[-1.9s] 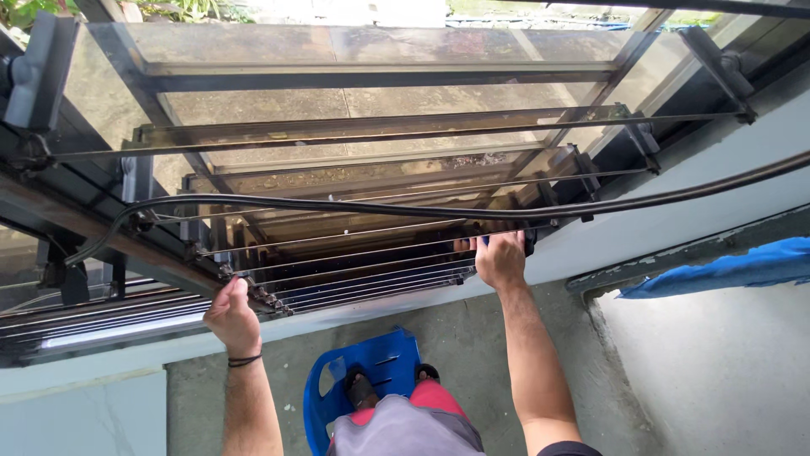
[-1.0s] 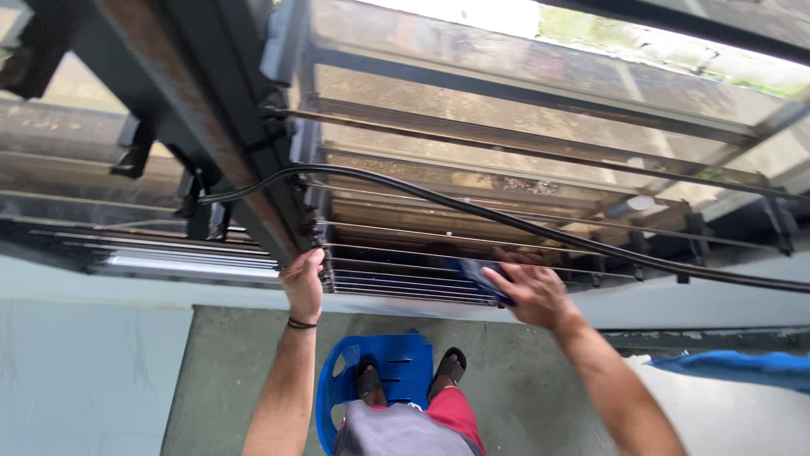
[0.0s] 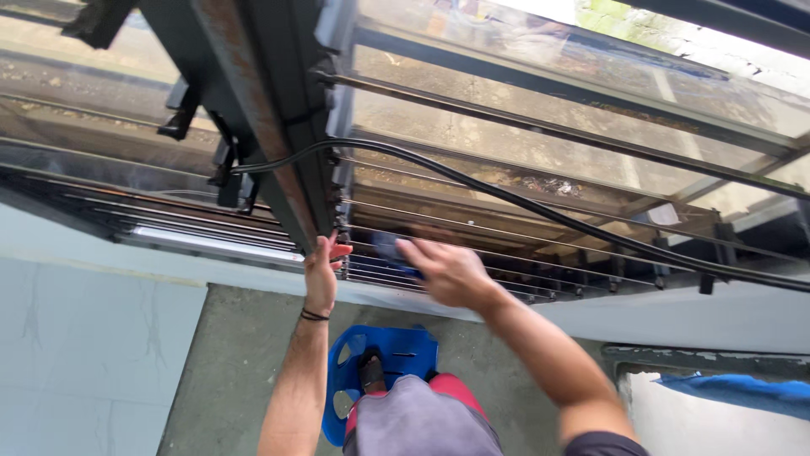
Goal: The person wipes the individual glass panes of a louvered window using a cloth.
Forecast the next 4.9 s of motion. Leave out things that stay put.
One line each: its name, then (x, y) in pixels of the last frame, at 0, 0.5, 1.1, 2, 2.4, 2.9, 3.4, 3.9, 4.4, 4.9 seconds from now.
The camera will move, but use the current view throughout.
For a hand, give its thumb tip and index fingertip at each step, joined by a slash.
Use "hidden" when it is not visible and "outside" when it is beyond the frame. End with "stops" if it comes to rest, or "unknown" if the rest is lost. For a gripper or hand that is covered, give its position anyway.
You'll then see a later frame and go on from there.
blue and black cloth: (395, 251) (589, 289) (431, 259) (520, 276) (597, 289) (590, 346) (418, 238) (389, 230) (625, 288) (525, 255)
left hand: (323, 240)/(342, 236) (315, 239)/(332, 230) (309, 240)/(333, 229) (305, 237)/(322, 226) (312, 240)/(324, 230) (330, 224)/(327, 213) (339, 226)/(340, 218) (337, 227)/(340, 219) (335, 228)/(340, 225) (319, 218)/(319, 210)
right hand: (417, 281)/(403, 243) (568, 291)/(577, 268) (448, 283)/(440, 249) (506, 281)/(510, 264) (549, 300)/(580, 256) (592, 380)/(601, 358) (377, 246)/(380, 217) (346, 234)/(355, 215) (553, 250)/(569, 272) (492, 255)/(496, 253)

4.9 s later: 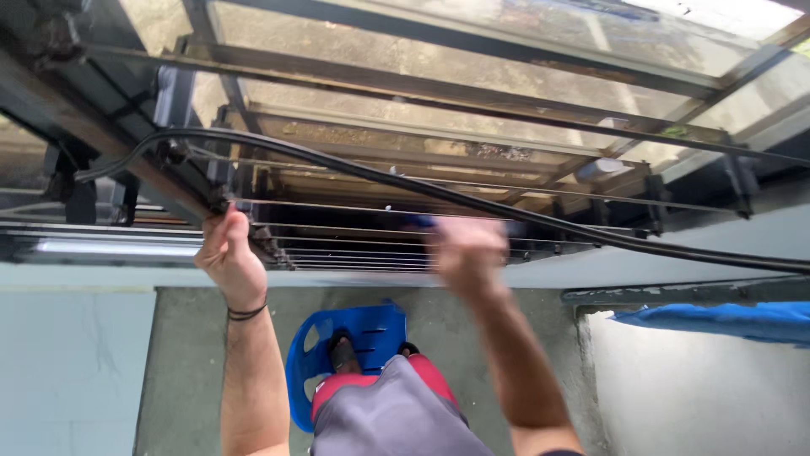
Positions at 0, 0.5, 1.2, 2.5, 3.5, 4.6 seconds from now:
blue and black cloth: (466, 227) (342, 211) (329, 217) (471, 236) (401, 229) (505, 231)
black cable with green tape: (430, 190) (430, 190) (430, 190) (430, 190) (430, 190) (478, 230)
left hand: (238, 219)/(238, 210) (244, 212)/(245, 201) (247, 221)/(251, 210) (239, 217)/(242, 208) (236, 214)/(242, 208) (321, 193)/(332, 176)
right hand: (433, 232)/(436, 229) (294, 227)/(295, 191) (291, 245)/(284, 205) (436, 272)/(445, 214) (396, 254)/(382, 204) (478, 257)/(505, 226)

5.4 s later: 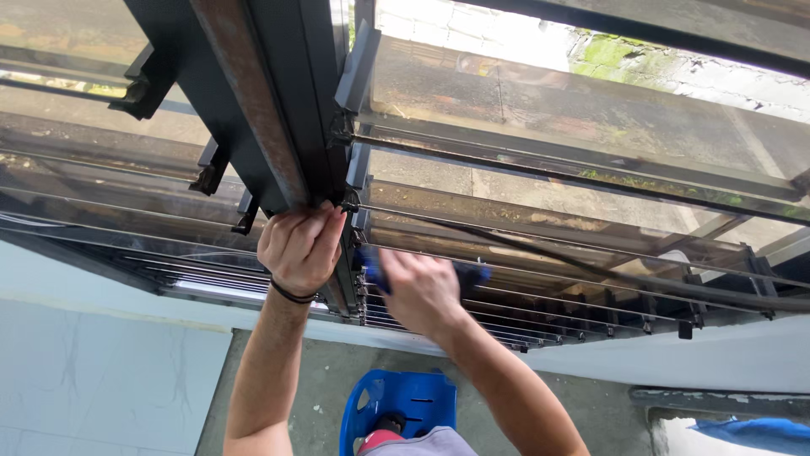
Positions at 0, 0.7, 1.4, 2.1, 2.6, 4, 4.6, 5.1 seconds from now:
blue and black cloth: (420, 269) (454, 266) (545, 289) (575, 304) (440, 281) (627, 278) (427, 233) (420, 234)
black cable with green tape: (557, 258) (597, 265) (597, 265) (597, 265) (597, 265) (551, 277) (552, 251) (566, 260)
left hand: (341, 208)/(345, 210) (337, 243)/(347, 209) (356, 228)/(351, 224) (347, 232)/(351, 222) (342, 236)/(347, 224) (312, 209)/(296, 210) (333, 193)/(329, 183) (339, 217)/(340, 197)
right hand: (390, 287)/(392, 248) (428, 289)/(419, 249) (488, 280)/(492, 277) (535, 278)/(551, 297) (417, 284)/(429, 285) (563, 287)/(577, 255) (364, 254)/(373, 207) (356, 226)/(377, 231)

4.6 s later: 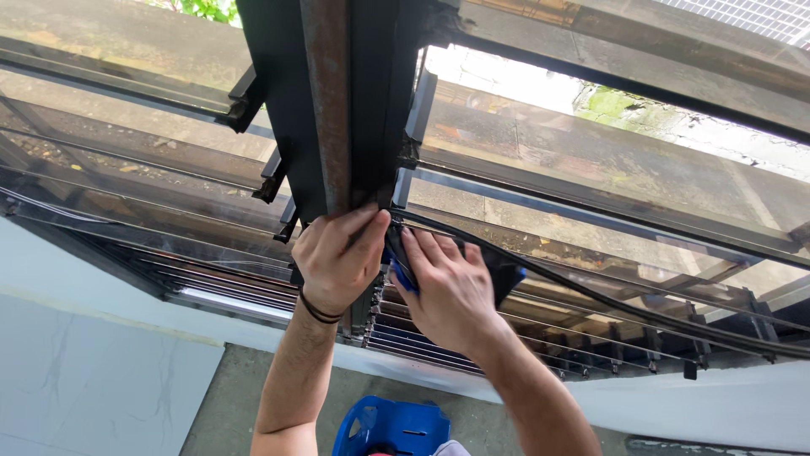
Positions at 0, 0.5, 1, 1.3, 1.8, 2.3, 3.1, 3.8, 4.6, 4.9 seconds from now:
blue and black cloth: (458, 263) (452, 263) (707, 339) (489, 275) (431, 266) (416, 259) (417, 266) (622, 339) (713, 348) (454, 282)
black cable with green tape: (582, 293) (594, 301) (598, 331) stops
left hand: (382, 219)/(382, 210) (384, 242)/(388, 224) (369, 257)/(369, 247) (378, 259)/(377, 251) (374, 259)/(373, 252) (370, 262)/(373, 258) (374, 261)/(375, 254) (354, 263)/(356, 254) (346, 257)/(352, 250) (354, 263)/(358, 256)
right hand: (397, 278)/(409, 234) (394, 251)/(410, 257) (631, 310)/(654, 304) (434, 270)/(445, 277) (383, 262)/(396, 262) (392, 273)/(418, 254) (389, 302)/(430, 255) (580, 335)/(607, 328) (667, 340)/(680, 325) (405, 348)/(442, 267)

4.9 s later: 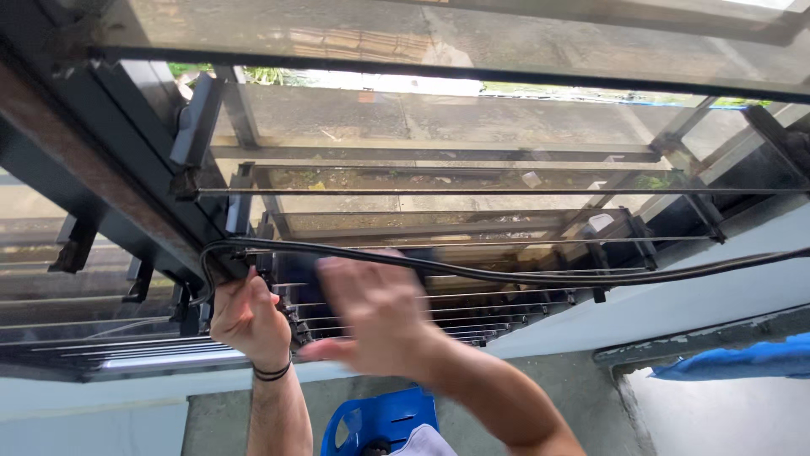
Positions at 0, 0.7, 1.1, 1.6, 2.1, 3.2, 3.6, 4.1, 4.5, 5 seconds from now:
blue and black cloth: (348, 276) (545, 272) (412, 277) (611, 269) (430, 278) (593, 264) (302, 276) (617, 264) (608, 273) (583, 279)
left hand: (256, 283)/(259, 275) (253, 278)/(257, 269) (241, 278)/(249, 275) (231, 279)/(238, 277) (223, 275)/(230, 273) (251, 283)/(255, 275) (251, 278)/(255, 271) (232, 288)/(241, 281) (224, 288)/(236, 289) (214, 282)/(227, 298)
right hand: (309, 359)/(334, 264) (469, 292)/(503, 254) (369, 315)/(386, 257) (557, 271)/(584, 294) (420, 319)/(430, 261) (541, 276)/(557, 246) (246, 324)/(278, 240) (557, 262)/(574, 248) (546, 279)/(563, 272) (530, 277)/(551, 286)

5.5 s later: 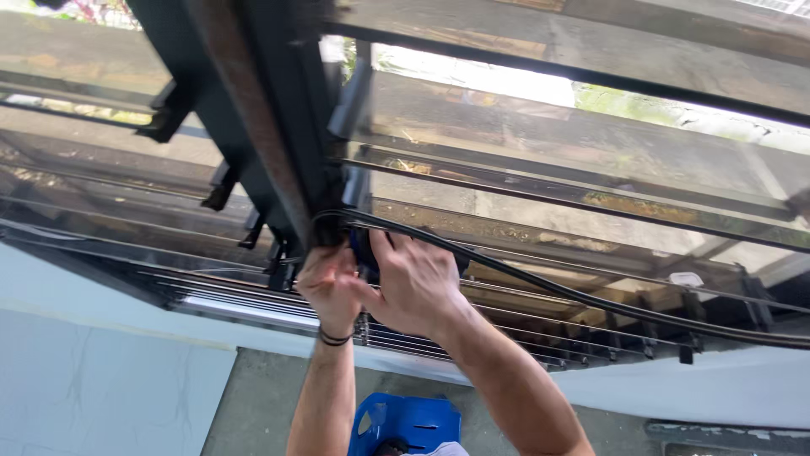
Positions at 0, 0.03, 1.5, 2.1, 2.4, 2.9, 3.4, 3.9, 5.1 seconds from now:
blue and black cloth: (405, 253) (400, 253) (613, 302) (425, 259) (652, 298) (753, 300) (628, 405) (591, 300) (641, 310)
left hand: (349, 253)/(349, 248) (348, 252)/(348, 246) (344, 254)/(347, 245) (330, 238)/(334, 232) (333, 234)/(332, 228) (313, 221)/(315, 228) (344, 291)/(343, 281) (334, 266)/(335, 254) (337, 259)/(338, 256)
right hand: (343, 284)/(377, 234) (339, 281)/(376, 238) (560, 300)/(583, 283) (390, 303)/(404, 238) (593, 303)/(615, 276) (699, 329)/(719, 294) (671, 426)/(656, 397) (530, 315)/(547, 286) (593, 276)/(589, 287)

